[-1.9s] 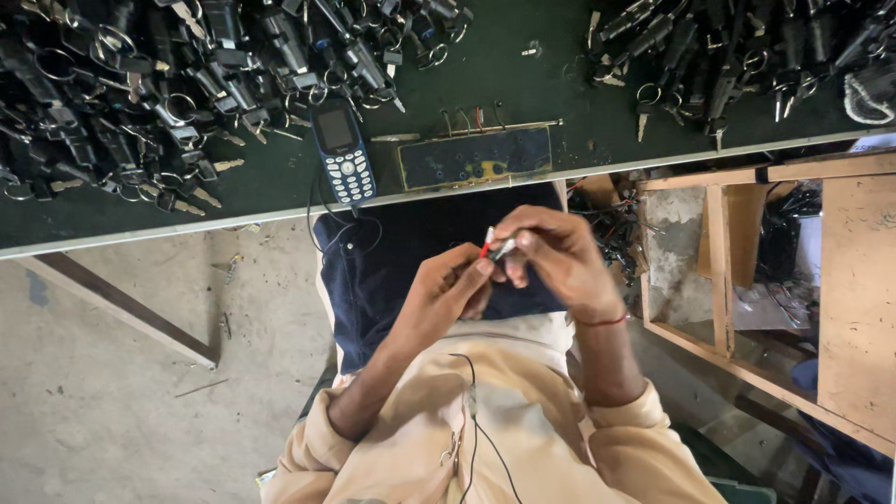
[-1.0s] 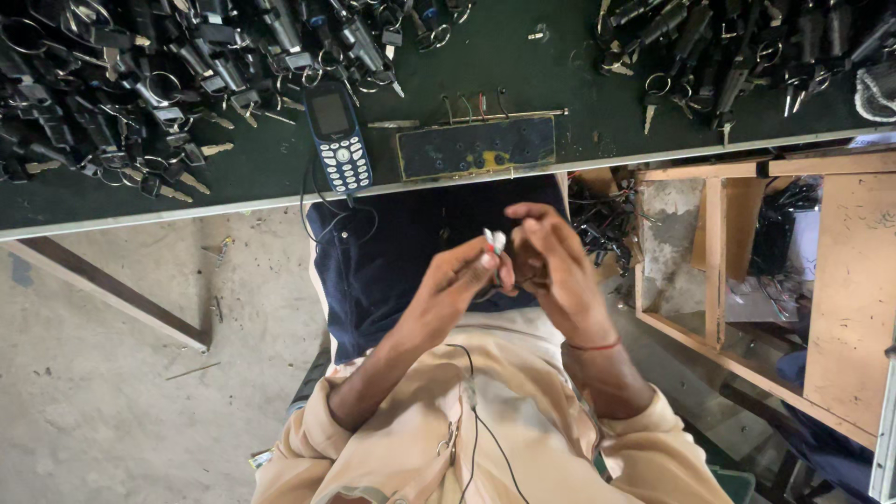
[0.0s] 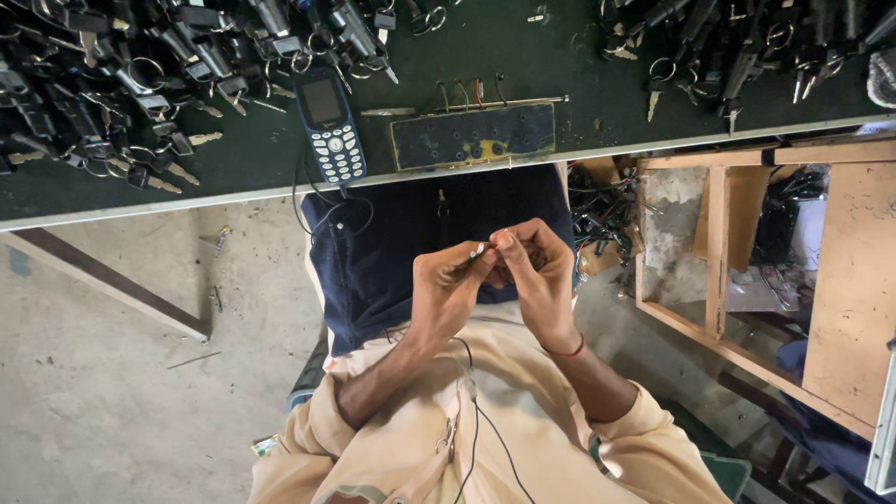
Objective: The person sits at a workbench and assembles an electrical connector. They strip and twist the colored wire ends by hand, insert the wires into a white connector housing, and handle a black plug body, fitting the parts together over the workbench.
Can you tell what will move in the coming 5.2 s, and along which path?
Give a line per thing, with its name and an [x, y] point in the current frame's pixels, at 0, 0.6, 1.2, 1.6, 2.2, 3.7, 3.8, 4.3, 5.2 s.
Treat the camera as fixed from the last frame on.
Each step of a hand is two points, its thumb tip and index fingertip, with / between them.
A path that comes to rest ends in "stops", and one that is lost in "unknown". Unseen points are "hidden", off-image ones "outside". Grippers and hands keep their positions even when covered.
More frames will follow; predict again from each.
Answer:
black ignition switch with colored wires and white connector: [490, 255] [485, 234] [500, 218] [505, 207] [497, 200] [498, 205] [499, 206] [497, 214] [498, 221]
left hand: [494, 254]/[504, 260] [492, 202]/[496, 209] [503, 177]/[509, 179] [506, 168]/[511, 164] [500, 160]/[506, 158] [484, 169]/[484, 188] [483, 167]/[482, 188] [486, 171]/[481, 188] [485, 180]/[486, 199]
right hand: [504, 237]/[498, 245] [547, 229]/[535, 207] [554, 190]/[542, 186] [526, 160]/[518, 171] [519, 152]/[512, 162] [502, 159]/[496, 166] [502, 160]/[496, 168] [504, 167]/[497, 173] [500, 173]/[493, 180]

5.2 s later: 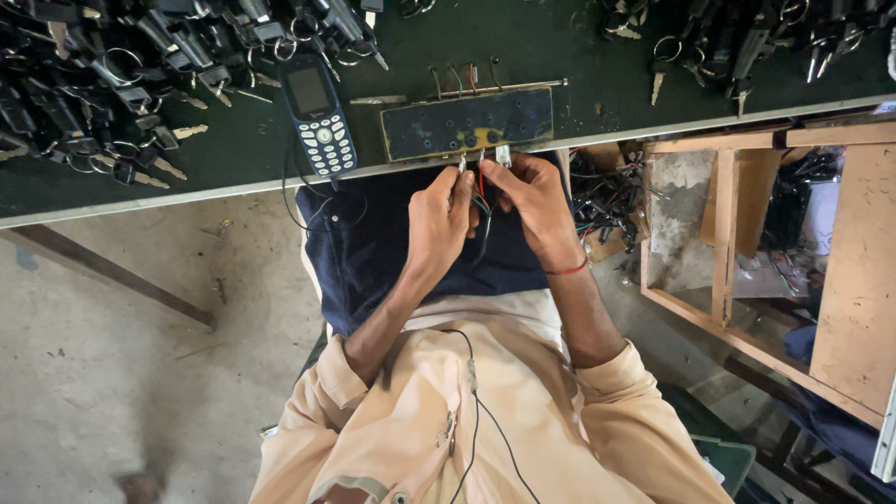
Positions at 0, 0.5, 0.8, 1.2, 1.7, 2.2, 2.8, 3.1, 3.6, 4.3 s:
left hand: [471, 174]/[473, 193] [479, 169]/[477, 191] [477, 168]/[471, 194] [471, 169]/[472, 186] [475, 180]/[476, 200] [470, 170]/[469, 191] [460, 175]/[463, 201] [462, 178]/[462, 204] [459, 171]/[463, 194] [464, 196]/[473, 207]

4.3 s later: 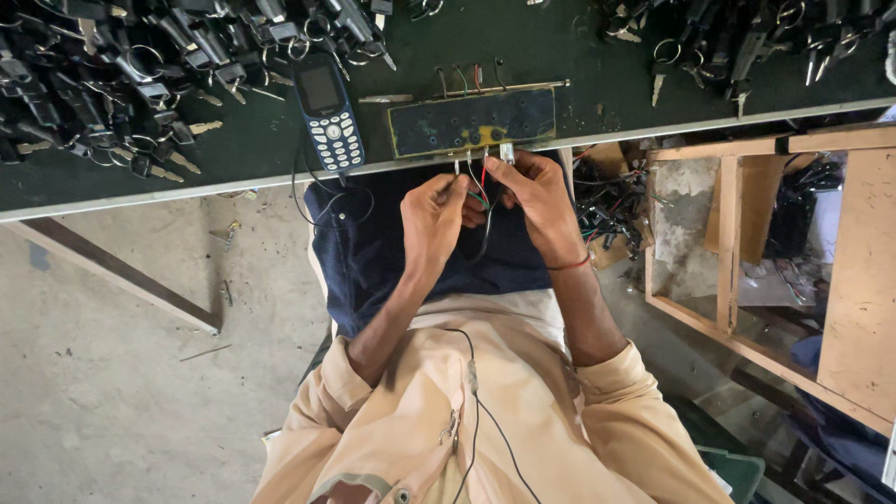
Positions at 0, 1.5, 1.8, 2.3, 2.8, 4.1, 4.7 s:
black ignition switch with colored wires and white connector: [486, 213] [475, 205] [476, 214] [468, 199] [461, 215] [501, 245] [514, 247]
black-headed keys on a ring: hidden hidden hidden [518, 215] [538, 237] [549, 253] [566, 257]
left hand: [464, 177]/[473, 188] [458, 160]/[465, 173] [451, 161]/[464, 170] [442, 200]/[441, 153] [482, 245]/[493, 225] [489, 172]/[489, 164] [497, 178]/[501, 161]
right hand: [491, 162]/[487, 168] [500, 217]/[476, 197] [464, 214]/[446, 205] [511, 217]/[516, 196] [532, 230]/[532, 222] [536, 250]/[533, 234] [554, 244]/[558, 226]

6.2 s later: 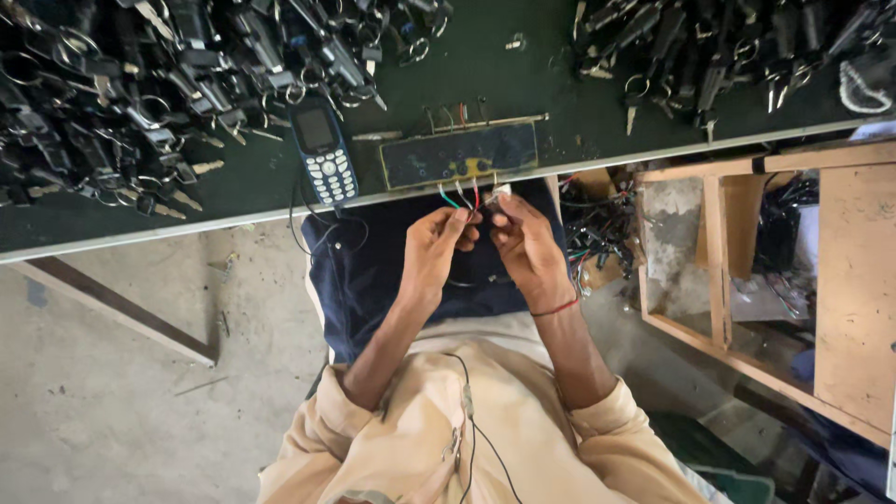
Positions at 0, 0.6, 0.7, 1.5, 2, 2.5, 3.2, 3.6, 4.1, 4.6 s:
black ignition switch with colored wires and white connector: [476, 224] [466, 224] [466, 224] [472, 217] [475, 260] [508, 271] [533, 268] [541, 265] [502, 258] [503, 263]
black-headed keys on a ring: hidden [514, 272] [514, 272] [514, 272] [533, 275] [591, 266] [631, 266] [631, 270] outside [602, 243]
left hand: [463, 211]/[477, 221] [461, 209]/[466, 220] [461, 209]/[466, 221] [469, 214]/[483, 232] [470, 211]/[486, 226] [502, 277]/[495, 241] [580, 298]/[575, 264] [584, 306]/[562, 272] [533, 288]/[521, 249] [513, 291]/[516, 245]
right hand: [506, 198]/[500, 195] [491, 193]/[483, 202] [489, 189]/[478, 195] [491, 174]/[483, 193] [534, 282]/[524, 263] [594, 260]/[585, 254] [640, 275]/[623, 254] [649, 271]/[629, 251] [848, 216]/[871, 184] [591, 245]/[614, 209]

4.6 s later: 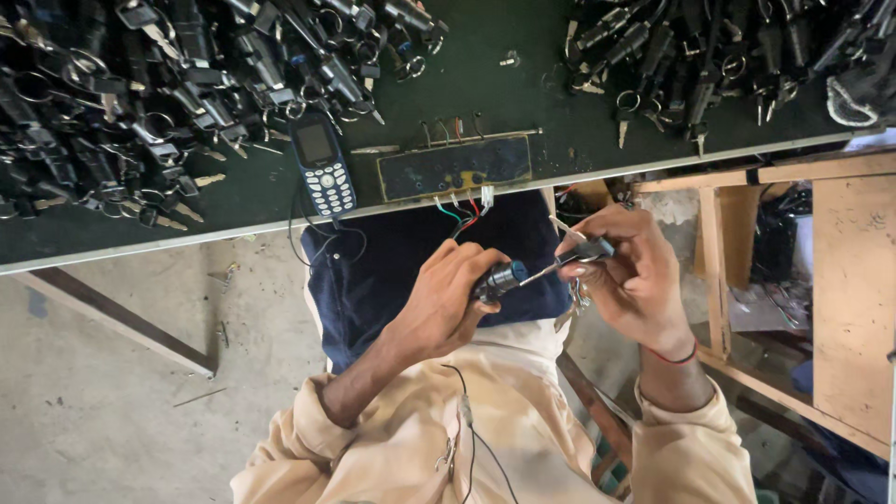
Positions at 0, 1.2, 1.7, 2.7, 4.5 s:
black ignition switch with colored wires and white connector: [490, 277] [478, 285] [482, 290] [290, 340] hidden
black-headed keys on a ring: [582, 258] [604, 236] [541, 294] [242, 422] hidden
left hand: [500, 304]/[501, 259] [481, 302]/[489, 262] [479, 306]/[488, 266] [293, 295]/[309, 253] [421, 333]/[422, 318]
right hand: [575, 259]/[596, 225] [600, 238]/[598, 228] [546, 286]/[527, 273] [574, 259]/[559, 243] outside

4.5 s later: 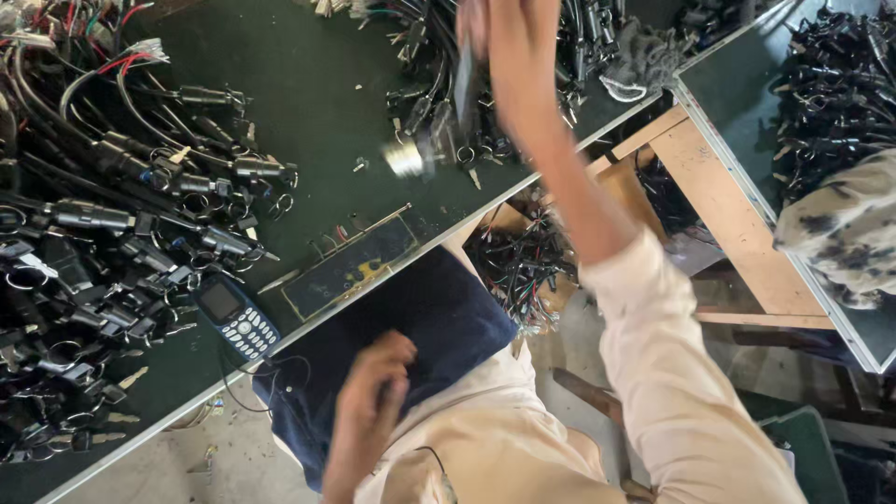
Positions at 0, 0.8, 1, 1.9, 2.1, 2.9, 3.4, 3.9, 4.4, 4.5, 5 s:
black ignition switch with colored wires and white connector: [455, 98] [427, 339] [450, 331] [417, 306] [415, 313] [414, 332] [408, 329] [417, 340] [408, 337] [407, 338] [413, 343]
left hand: [408, 378]/[403, 365] [429, 347]/[433, 345] [433, 355]/[434, 344] [408, 324]/[415, 316] [413, 325]/[417, 320] [407, 339]/[414, 330] [403, 339]/[411, 334] [406, 351]/[408, 350] [401, 349]/[402, 339] [400, 349]/[402, 341] [402, 358]/[401, 345]
right hand: [461, 4]/outside [425, 326]/[424, 332] [444, 299]/[447, 316] [413, 292]/[425, 299] [409, 306]/[413, 307] [407, 319]/[411, 331] [404, 326]/[402, 324] [404, 339]/[403, 341] [403, 322]/[403, 326] [403, 323]/[403, 329] [401, 343]/[407, 343]

